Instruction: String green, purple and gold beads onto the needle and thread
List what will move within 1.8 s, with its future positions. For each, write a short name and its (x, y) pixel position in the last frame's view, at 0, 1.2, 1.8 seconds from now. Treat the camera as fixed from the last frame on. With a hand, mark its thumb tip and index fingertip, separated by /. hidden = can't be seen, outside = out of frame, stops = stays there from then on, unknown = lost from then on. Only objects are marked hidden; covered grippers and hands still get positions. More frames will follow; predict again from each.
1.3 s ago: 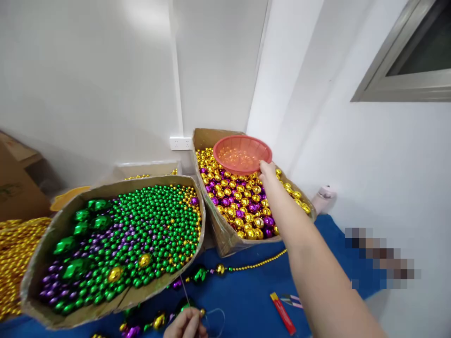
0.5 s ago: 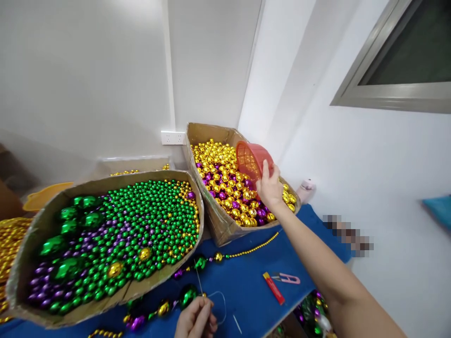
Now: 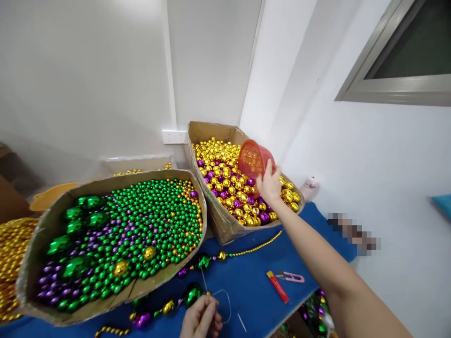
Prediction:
red plastic basket: (256, 161) (257, 147) (174, 185)
long needle with thread: (205, 282) (195, 283) (180, 294)
scoop of purple and gold beads: hidden (237, 158) (167, 205)
left hand: (213, 299)/(217, 307) (204, 305)/(209, 313) (190, 309)/(196, 316)
right hand: (260, 175)/(269, 160) (265, 149)/(265, 149) (197, 183)/(193, 170)

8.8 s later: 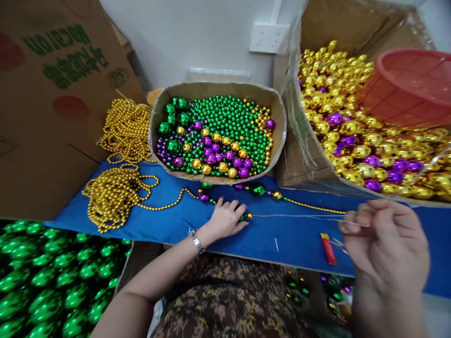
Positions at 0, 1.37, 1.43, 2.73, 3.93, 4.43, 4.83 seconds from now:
long needle with thread: (403, 195) (377, 212) (376, 213) (252, 204) (251, 208) (251, 208) (252, 198)
green, purple and gold bead strand: (236, 189) (253, 187) stops
medium purple bead: hidden hidden hidden (234, 177) (234, 192) (236, 193) (262, 209)
left hand: (246, 221)/(246, 206) (246, 170)/(248, 166) (246, 170)/(249, 166) (231, 172)/(236, 170) (239, 200)/(236, 182) (244, 200)/(238, 186) (213, 172)/(213, 163)

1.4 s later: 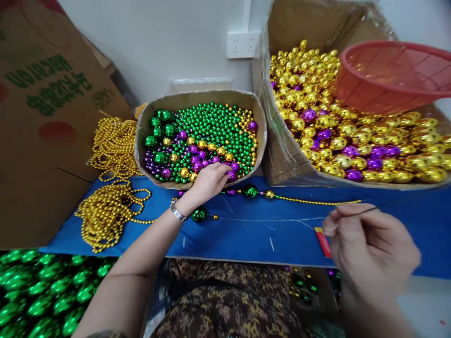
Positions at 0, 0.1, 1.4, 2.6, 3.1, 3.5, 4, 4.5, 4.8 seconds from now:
long needle with thread: (346, 204) (345, 205) (239, 208) (238, 212) (239, 212) (238, 202) (227, 204) stops
medium purple bead: hidden hidden (217, 183) (219, 199) (220, 199) (249, 211) (239, 213) stops
small green bead: hidden hidden hidden hidden hidden hidden hidden (204, 188) (213, 199)
left hand: (231, 175)/(233, 170) (232, 175)/(235, 170) (213, 179)/(219, 177) (223, 206)/(220, 188) (228, 205)/(222, 192) (198, 180)/(197, 172) (186, 173)/(187, 169) (202, 185)/(206, 182) (207, 184)/(213, 181)

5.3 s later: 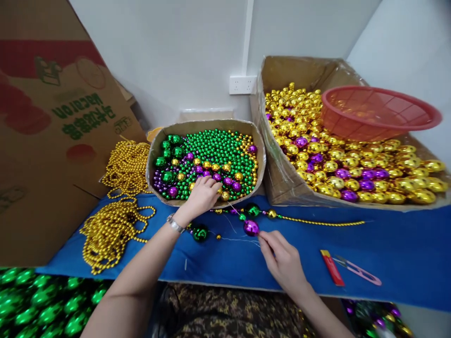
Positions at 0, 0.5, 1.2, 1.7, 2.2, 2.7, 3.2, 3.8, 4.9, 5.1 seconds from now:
long needle with thread: (240, 215) (234, 216) (238, 225) (239, 217) (240, 212) (235, 209) (228, 212) (230, 217) (279, 219) (333, 221)
small green bead: (242, 217) (237, 218) (236, 222) (246, 225) (247, 222) (242, 219) (235, 221) (236, 224) hidden hidden
medium gold bead: hidden (217, 201) (226, 214) (239, 216) (240, 212) (235, 210) (227, 212) (228, 215) (259, 243) (253, 245)
small purple bead: hidden hidden hidden hidden hidden (198, 167) (212, 198) (221, 207) hidden hidden
left hand: (219, 193)/(224, 187) (215, 202)/(219, 191) (231, 220)/(226, 207) (194, 181)/(195, 177) (192, 170)/(194, 167) (198, 168)/(200, 166) (211, 196)/(213, 192) (224, 211)/(221, 204) (268, 257)/(273, 238) (264, 254)/(264, 251)
right hand: (262, 239)/(255, 235) (259, 239)/(252, 235) (254, 241)/(252, 234) (257, 238)/(257, 230) (259, 237)/(260, 229) (256, 235)/(257, 228) (251, 237)/(252, 230) (252, 238)/(251, 232) (277, 233)/(270, 235) (321, 232)/(316, 232)

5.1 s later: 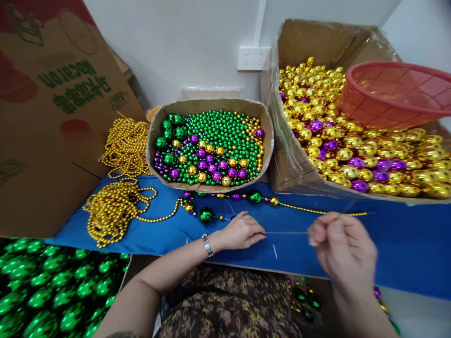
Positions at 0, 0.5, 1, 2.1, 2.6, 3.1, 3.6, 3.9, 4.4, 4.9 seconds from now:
long needle with thread: (345, 209) (347, 204) (304, 199) (237, 212) (237, 215) (236, 204) (249, 196) (254, 193) (250, 189) (254, 201)
medium gold bead: (254, 228) (240, 230) (229, 232) stops
large green bead: hidden hidden hidden (208, 188) (218, 195) (245, 215) (262, 211) (266, 209) (262, 203) (258, 211)
small gold bead: hidden hidden hidden hidden hidden hidden hidden hidden (243, 173) (252, 198)
left hand: (264, 237)/(263, 234) (236, 220)/(237, 210) (177, 161)/(176, 153) (200, 178)/(211, 180) (217, 195)/(217, 182) (233, 206)/(235, 188) (233, 148)/(237, 149) (240, 144)/(243, 143) (243, 171)/(243, 169) (253, 196)/(252, 193)
right hand: (331, 220)/(323, 219) (333, 218)/(325, 214) (296, 218)/(289, 209) (257, 233)/(249, 227) (254, 232)/(247, 228) (257, 227)/(252, 228) (273, 225)/(267, 226) (277, 223)/(271, 224) (272, 217)/(267, 219) (267, 221)/(261, 222)

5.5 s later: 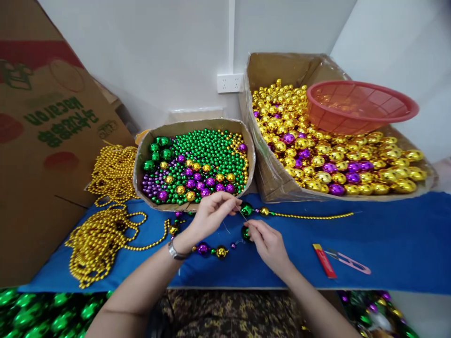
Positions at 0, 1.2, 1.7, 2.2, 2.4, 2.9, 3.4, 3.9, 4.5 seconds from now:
long needle with thread: (241, 215) (237, 217) (236, 223) (239, 222) (239, 225) (246, 206) (251, 205) (240, 210) (241, 212)
medium purple bead: hidden (216, 197) (219, 202) (226, 208) (229, 213) (254, 221) (259, 221) (249, 224) (247, 224)
left hand: (233, 197)/(240, 198) (216, 197)/(215, 187) (218, 199)/(217, 194) (227, 208)/(223, 199) (232, 214)/(225, 199) (236, 185)/(239, 184) (237, 188)/(241, 189) (230, 188)/(229, 187) (235, 200)/(231, 191)
right hand: (251, 226)/(244, 224) (253, 236)/(247, 236) (251, 238)/(244, 238) (251, 237)/(245, 236) (250, 237)/(244, 234) (260, 233)/(254, 232) (265, 233)/(260, 231) (257, 235)/(252, 234) (256, 235)/(250, 235)

